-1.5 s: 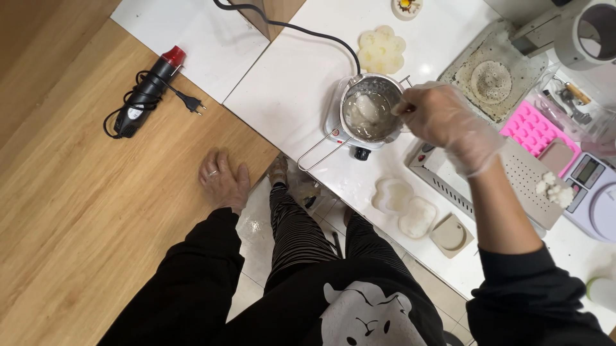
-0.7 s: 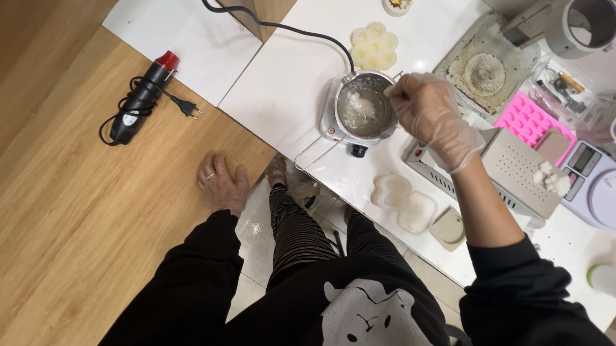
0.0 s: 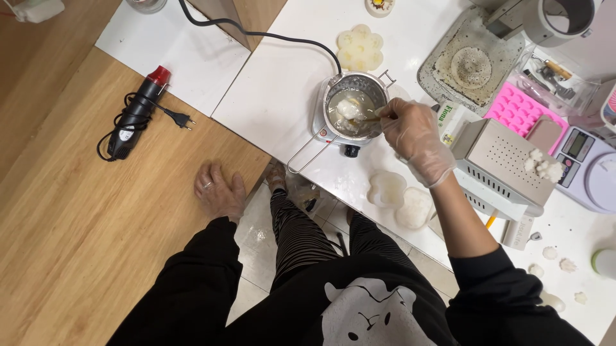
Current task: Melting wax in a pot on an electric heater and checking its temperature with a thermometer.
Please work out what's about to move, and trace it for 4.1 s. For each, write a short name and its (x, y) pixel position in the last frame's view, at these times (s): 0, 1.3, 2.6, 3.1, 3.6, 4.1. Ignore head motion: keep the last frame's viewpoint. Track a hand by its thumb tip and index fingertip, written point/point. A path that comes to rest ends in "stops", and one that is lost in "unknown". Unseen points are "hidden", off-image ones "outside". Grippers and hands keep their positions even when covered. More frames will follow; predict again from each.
small gold spoon: (368, 119) (379, 120) (385, 110) (371, 122) (364, 124) (373, 119)
right hand: (390, 116)/(384, 116) (403, 112)/(397, 115) (404, 111)/(399, 110) (396, 120)/(386, 121) (390, 121)/(380, 123) (396, 121)/(388, 120)

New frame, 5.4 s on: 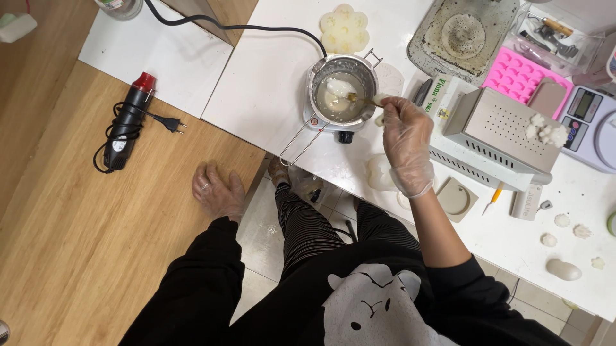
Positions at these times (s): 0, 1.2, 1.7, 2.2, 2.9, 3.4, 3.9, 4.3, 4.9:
small gold spoon: (367, 101) (335, 92) (358, 87) (347, 86) (358, 91) (352, 92) (362, 92) (364, 97) (361, 104)
right hand: (387, 104)/(380, 103) (350, 84)/(341, 83) (366, 82)/(359, 79) (362, 96)/(355, 91) (366, 89)/(359, 84) (371, 88)/(363, 87) (389, 88)/(380, 88) (388, 92)/(379, 91) (385, 93)/(376, 98)

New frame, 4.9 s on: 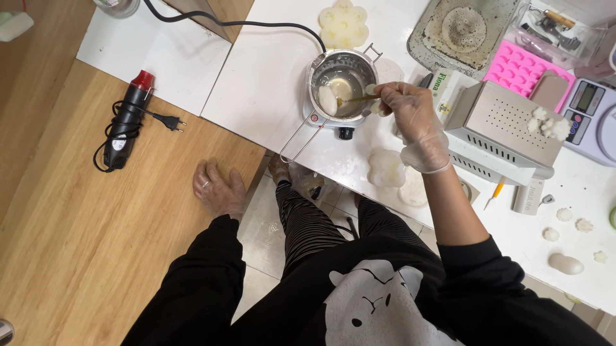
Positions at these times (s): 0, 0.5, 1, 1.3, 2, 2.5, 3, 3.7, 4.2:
small gold spoon: (359, 99) (365, 85) (367, 88) (352, 102) (359, 103) stops
square gray mold with round cavity: (468, 190) (468, 190) (468, 190) (468, 190) (468, 190) (468, 190) (468, 190) (439, 192) (481, 195)
left hand: (235, 171)/(211, 160) (235, 172)/(212, 160) (235, 171)/(211, 160) (235, 171)/(212, 160) (231, 169)/(208, 158) (212, 132)/(190, 116) (113, 63)/(136, 58) (249, 211)/(255, 209) (266, 216)/(271, 212)
right hand: (383, 88)/(375, 93) (389, 82)/(382, 83) (392, 82)/(385, 84) (382, 90)/(373, 92) (396, 106)/(406, 82) outside/(185, 328) outside (443, 204)/(443, 221) (488, 213)/(478, 222)

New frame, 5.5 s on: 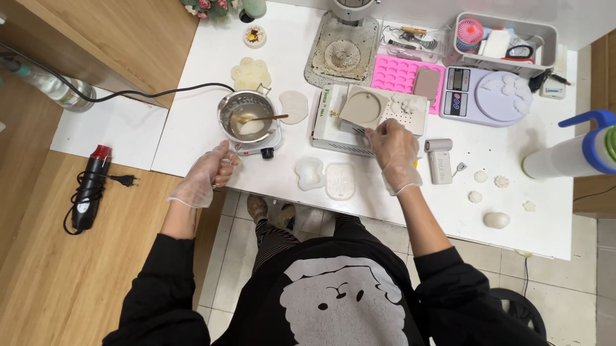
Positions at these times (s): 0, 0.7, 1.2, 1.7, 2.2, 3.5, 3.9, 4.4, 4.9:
steel melting pot with wire handle: (245, 116) (323, 82) (332, 73) (334, 74) (338, 74) (342, 74) (341, 71) (340, 71) (332, 76)
small gold spoon: (262, 118) (334, 94) (354, 77) (369, 77) (367, 82) stops
left hand: (225, 141)/(236, 164) (288, 108)/(291, 144) (303, 96)/(303, 129) (306, 98)/(306, 129) (311, 101)/(309, 133) (317, 100)/(310, 132) (316, 99)/(309, 130) (314, 99)/(308, 129) (309, 101)/(307, 131)
right hand: (368, 132)/(383, 136) (369, 91)/(371, 113) (388, 88)/(389, 96) (404, 89)/(406, 95) (401, 92)/(404, 97) stops

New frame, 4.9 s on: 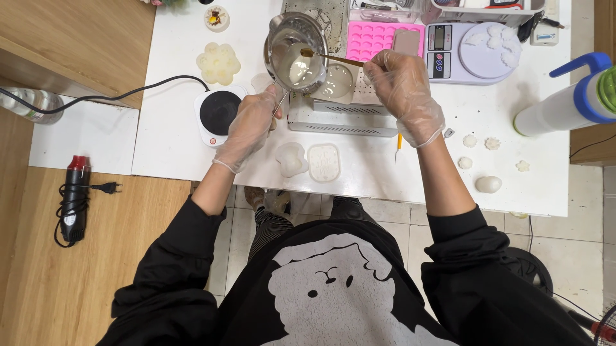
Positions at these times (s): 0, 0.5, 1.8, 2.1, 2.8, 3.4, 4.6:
steel melting pot with wire handle: (295, 53) (292, 55) (292, 52) (295, 50) (300, 51) (292, 57) (204, 109)
small gold spoon: (333, 58) (332, 58) (330, 59) (330, 59) (332, 60) (329, 60) (219, 119)
left hand: (273, 85)/(277, 118) (270, 88)/(275, 121) (270, 87)/(276, 120) (273, 85)/(278, 119) (278, 86)/(280, 119) (268, 88)/(275, 118) (193, 138)/(210, 160)
right hand: (366, 65)/(371, 68) (366, 65)/(370, 69) (364, 65)/(368, 70) (365, 65)/(368, 69) (365, 67)/(369, 70) (362, 66)/(366, 70) (340, 142)/(349, 160)

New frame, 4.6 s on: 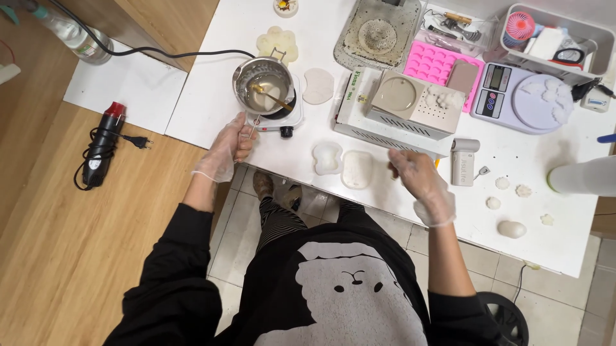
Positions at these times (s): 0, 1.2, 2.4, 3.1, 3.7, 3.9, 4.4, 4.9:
left hand: (240, 112)/(252, 138) (285, 135)/(290, 136) (359, 98)/(363, 92) (366, 100)/(371, 98) (366, 108)/(367, 103) (347, 120)/(351, 117) (287, 159)/(281, 152) (289, 164)/(275, 146)
right hand: (389, 150)/(390, 170) (406, 183)/(406, 198) (405, 115)/(397, 126) (404, 110)/(400, 120) (405, 126)/(401, 138) (399, 145)/(395, 155) (386, 169)/(389, 173) (382, 175)/(388, 174)

